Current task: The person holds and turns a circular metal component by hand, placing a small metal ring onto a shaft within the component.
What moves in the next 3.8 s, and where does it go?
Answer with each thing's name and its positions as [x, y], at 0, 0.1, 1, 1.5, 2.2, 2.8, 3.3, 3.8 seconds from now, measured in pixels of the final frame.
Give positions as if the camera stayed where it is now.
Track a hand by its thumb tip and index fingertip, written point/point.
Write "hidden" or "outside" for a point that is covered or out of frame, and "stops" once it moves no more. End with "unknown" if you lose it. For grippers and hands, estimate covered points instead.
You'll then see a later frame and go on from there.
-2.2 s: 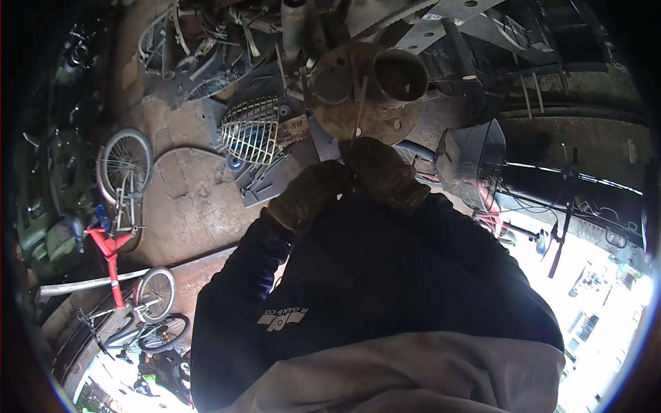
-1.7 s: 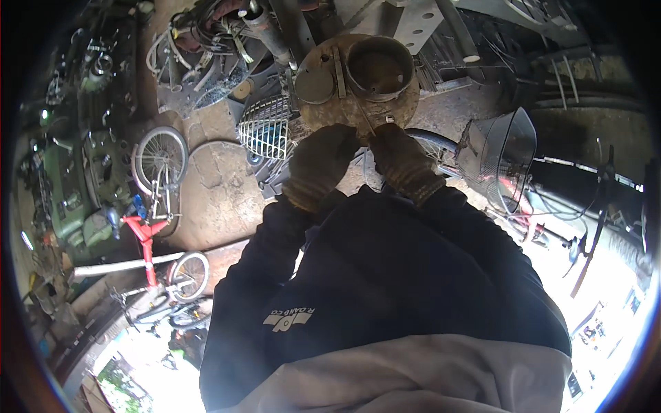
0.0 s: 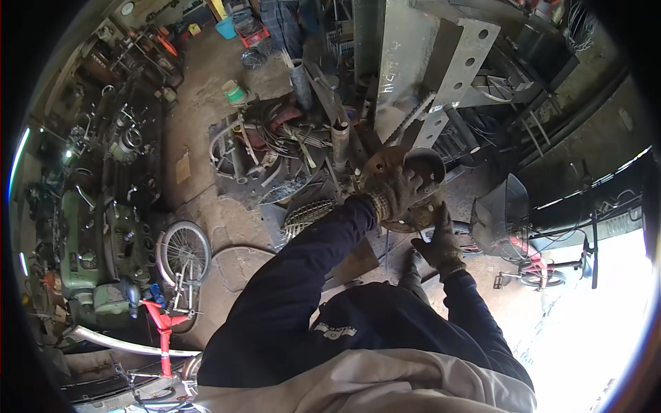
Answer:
thin metal rod bent into a ring: hidden hidden hidden hidden hidden [436, 212] [430, 228] hidden
left hand: [412, 213]/[428, 187] [414, 208]/[429, 189] [427, 211]/[421, 186] [429, 207]/[421, 184] [429, 210]/[423, 189] [440, 233]/[442, 219] [424, 215]/[423, 200] [415, 224]/[409, 226]
right hand: [415, 242]/[448, 203] [418, 241]/[443, 197] [438, 220]/[453, 191] [467, 193]/[466, 190] [455, 168]/[451, 158] [447, 212]/[445, 205] [447, 225]/[444, 216] [432, 233]/[428, 223]

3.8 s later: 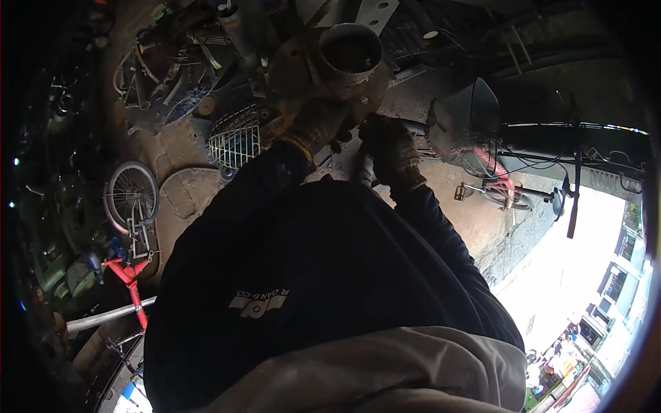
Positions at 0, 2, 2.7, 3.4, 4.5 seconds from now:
left hand: [349, 121]/[344, 123] [371, 95]/[374, 63] [358, 84]/[367, 58] [359, 89]/[362, 64] [352, 78]/[353, 57]
right hand: [368, 132]/[365, 120] [389, 53]/[407, 35] [405, 51]/[407, 33] [426, 45]/[382, 14] [398, 46]/[388, 38]

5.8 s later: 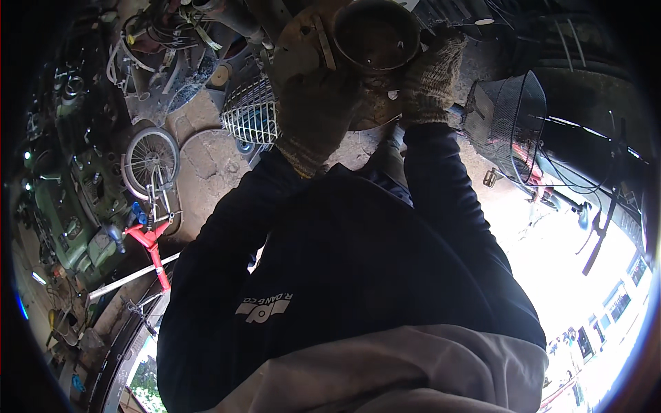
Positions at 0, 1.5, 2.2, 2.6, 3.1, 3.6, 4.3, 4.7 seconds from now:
thin metal rod bent into a ring: hidden hidden hidden hidden hidden hidden [384, 72] [374, 120]
left hand: [361, 102]/[357, 77] [385, 94]/[382, 71] [368, 92]/[371, 80] [358, 85]/[360, 70] [362, 73]/[352, 45] [311, 117]/[309, 107] [369, 94]/[371, 84] [352, 135]/[356, 120]
right hand: [407, 38]/[429, 26] [482, 67]/outside [438, 1]/outside [393, 26]/outside [410, 48]/[419, 46] [409, 82]/[402, 74] [410, 72]/[408, 57] [392, 99]/[385, 112]

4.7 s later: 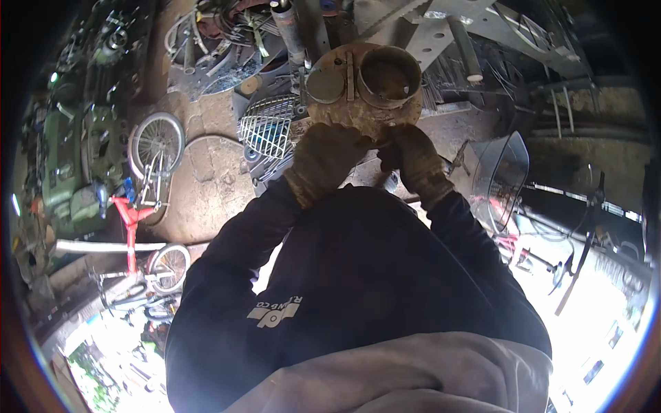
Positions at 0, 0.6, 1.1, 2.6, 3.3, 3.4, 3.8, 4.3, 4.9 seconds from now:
thin metal rod bent into a ring: [376, 142] [324, 124] hidden hidden [342, 123] [343, 121] [340, 122] [313, 119] hidden
left hand: [356, 150]/[362, 138] [297, 124]/[305, 127] [311, 118]/[318, 118] [275, 91]/[295, 81] [278, 88]/[302, 84] [274, 88]/[301, 83] [296, 93]/[293, 88] [317, 95]/[314, 79] [325, 113]/[324, 92]
right hand: [394, 128]/[386, 140] [347, 126]/[352, 124] [369, 151]/[378, 140] [325, 122]/[333, 87] [413, 53]/[413, 46] [414, 54]/[412, 50] [397, 54]/[412, 43] [316, 122]/[324, 81] [325, 120]/[325, 83]

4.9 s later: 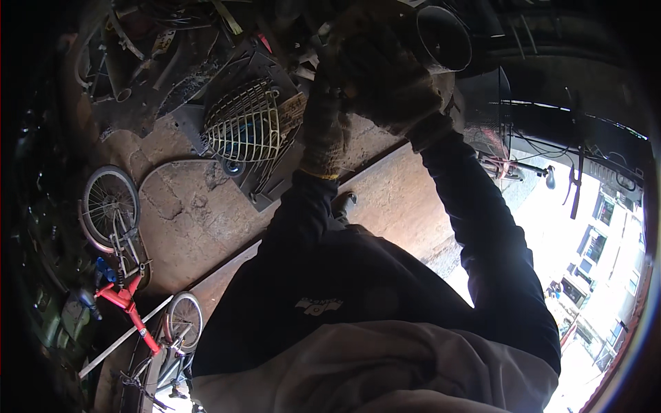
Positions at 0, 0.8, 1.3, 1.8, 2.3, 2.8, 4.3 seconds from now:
left hand: [339, 90]/[327, 65] [318, 86]/[322, 66] [296, 63]/[317, 55] [299, 65]/[317, 58] [321, 80]/[318, 66] [357, 75]/[370, 53] [334, 100]/[335, 83]
right hand: [345, 100]/[339, 52] [342, 87]/[338, 39] [331, 72]/[341, 34] [325, 61]/[346, 18] [344, 72]/[368, 29] [368, 109]/[378, 84] [390, 132]/[384, 123]

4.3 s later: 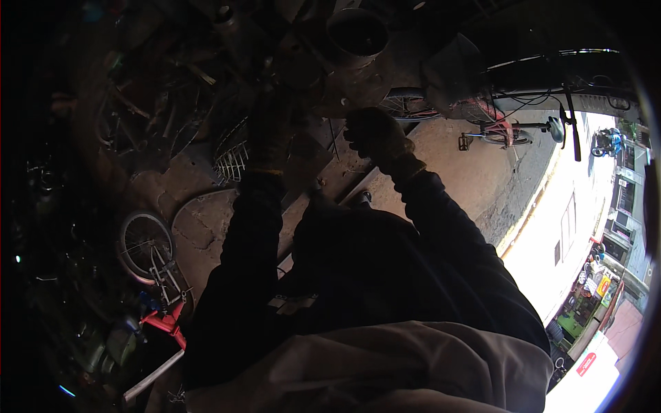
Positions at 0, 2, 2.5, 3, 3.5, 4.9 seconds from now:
left hand: [298, 113]/[293, 100] [275, 101]/[287, 82] [268, 93]/[283, 77] [275, 93]/[287, 77] [281, 87]/[291, 73] [298, 89]/[301, 77]
right hand: [349, 124]/[345, 119] [299, 99]/[291, 62] [288, 91]/[292, 58] [290, 93]/[292, 61] [292, 92]/[294, 60] [380, 130]/[366, 117]

